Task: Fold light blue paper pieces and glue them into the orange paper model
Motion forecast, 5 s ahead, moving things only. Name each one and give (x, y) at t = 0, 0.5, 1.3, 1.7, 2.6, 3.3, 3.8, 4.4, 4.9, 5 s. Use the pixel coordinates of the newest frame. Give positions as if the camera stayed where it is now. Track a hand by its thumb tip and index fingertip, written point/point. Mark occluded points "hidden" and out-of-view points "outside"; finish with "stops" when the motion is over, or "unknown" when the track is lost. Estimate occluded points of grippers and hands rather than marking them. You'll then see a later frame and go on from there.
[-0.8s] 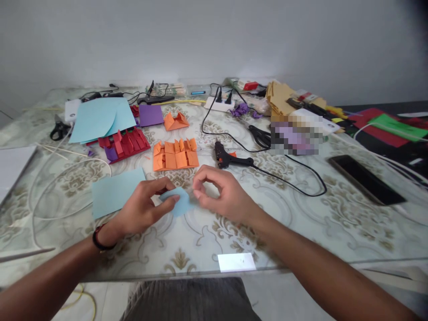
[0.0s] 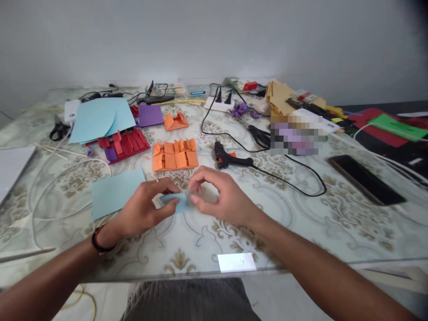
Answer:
small folded light blue paper: (177, 202) (182, 199) (191, 202) (192, 201) (186, 198) (189, 203) (197, 193) (184, 197) (185, 204) (184, 203)
left hand: (177, 200)/(178, 199) (173, 200)/(175, 197) (181, 205)/(181, 203) (179, 204)/(181, 197) (174, 198)/(175, 199) (178, 204)/(178, 203) (174, 197)/(175, 195) (177, 198)/(170, 202) (181, 204)/(181, 202) (180, 203)/(179, 201)
right hand: (192, 198)/(192, 194) (191, 196)/(195, 199) (187, 204)/(187, 204) (189, 200)/(189, 199) (195, 198)/(199, 199) (187, 204)/(187, 203) (194, 195)/(194, 194) (194, 195)/(196, 197) (187, 204)/(188, 203) (190, 202)/(191, 203)

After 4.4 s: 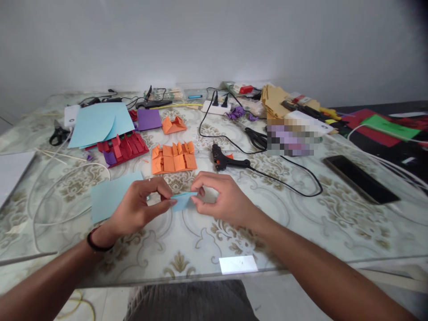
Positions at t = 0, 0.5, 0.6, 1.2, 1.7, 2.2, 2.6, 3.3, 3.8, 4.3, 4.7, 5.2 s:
small folded light blue paper: (183, 200) (185, 206) (183, 205) (183, 206) (182, 208) (182, 208) (183, 215) (187, 205) (184, 206) (180, 193) (179, 195) (181, 188)
left hand: (176, 200)/(169, 205) (181, 206)/(180, 205) (180, 205)/(179, 203) (180, 204)/(182, 205) (179, 205)/(176, 209) (178, 199)/(167, 209) (181, 206)/(180, 213) (177, 200)/(167, 210) (179, 202)/(175, 210) (173, 193)/(169, 199) (177, 194)/(172, 198) (175, 193)/(171, 195)
right hand: (193, 198)/(195, 199) (186, 206)/(187, 205) (189, 204)/(190, 206) (184, 204)/(188, 207) (188, 206)/(197, 210) (190, 202)/(205, 206) (184, 208)/(192, 211) (187, 203)/(206, 205) (185, 201)/(194, 205) (189, 193)/(191, 190) (186, 198)/(196, 201) (189, 188)/(189, 172)

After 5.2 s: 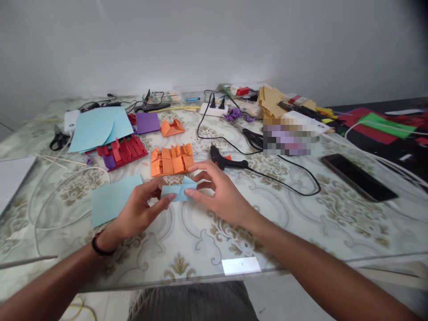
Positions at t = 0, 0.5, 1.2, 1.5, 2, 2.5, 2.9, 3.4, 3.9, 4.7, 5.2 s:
small folded light blue paper: (179, 190) (186, 212) (180, 205) (177, 201) (176, 195) (182, 198) (182, 203) (185, 191) (183, 193) (180, 194) (180, 195)
left hand: (173, 195)/(170, 197) (179, 205)/(175, 210) (176, 195)/(174, 193) (172, 190)/(169, 194) (172, 190)/(170, 193) (177, 198)/(177, 212) (176, 196)/(175, 203) (176, 195)/(174, 204) (178, 200)/(173, 206) (176, 200)/(179, 188) (175, 198)/(170, 203)
right hand: (187, 190)/(187, 174) (183, 202)/(189, 205) (183, 195)/(192, 206) (183, 194)/(195, 205) (184, 194)/(191, 203) (184, 194)/(188, 199) (183, 199)/(188, 205) (185, 194)/(192, 195) (185, 194)/(199, 198) (185, 196)/(193, 201) (185, 198)/(191, 202)

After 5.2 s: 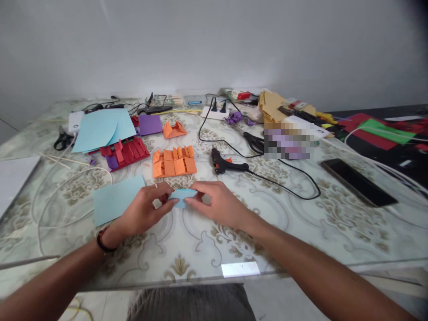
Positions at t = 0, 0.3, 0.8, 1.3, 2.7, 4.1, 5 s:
small folded light blue paper: (182, 196) (181, 195) (183, 201) (182, 207) (171, 189) (176, 194) (181, 204)
left hand: (176, 199)/(172, 204) (176, 198)/(171, 203) (176, 203)/(175, 205) (178, 208)/(171, 213) (173, 190)/(171, 192) (175, 191)/(173, 196) (184, 211)/(179, 219)
right hand: (186, 199)/(192, 203) (186, 199)/(183, 192) (185, 203)/(193, 207) (185, 207)/(194, 210) (188, 198)/(182, 177) (183, 212)/(178, 203) (182, 207)/(188, 201)

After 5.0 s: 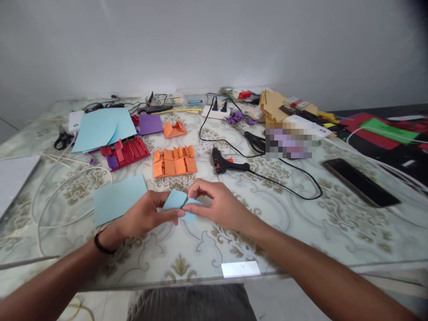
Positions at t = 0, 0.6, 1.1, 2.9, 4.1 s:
small folded light blue paper: (182, 204) (182, 204) (183, 206) (178, 201) (183, 214)
right hand: (183, 207)/(189, 201) (183, 200)/(187, 206) (183, 203)/(192, 209) (181, 202)/(196, 207) (182, 206)/(189, 212)

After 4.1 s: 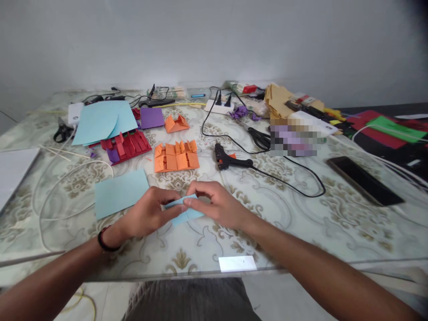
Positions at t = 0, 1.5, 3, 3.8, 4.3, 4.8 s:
small folded light blue paper: (185, 210) (178, 197) (184, 202) (190, 201) (190, 204) (185, 202)
left hand: (187, 205)/(178, 216) (182, 195)/(170, 206) (183, 199)/(183, 199) (178, 198)/(176, 199) (181, 205)/(181, 204) (179, 201)/(175, 203)
right hand: (184, 201)/(191, 208) (184, 197)/(195, 205) (188, 200)/(191, 200) (191, 200)/(196, 201) (187, 204)/(187, 203) (193, 201)/(195, 200)

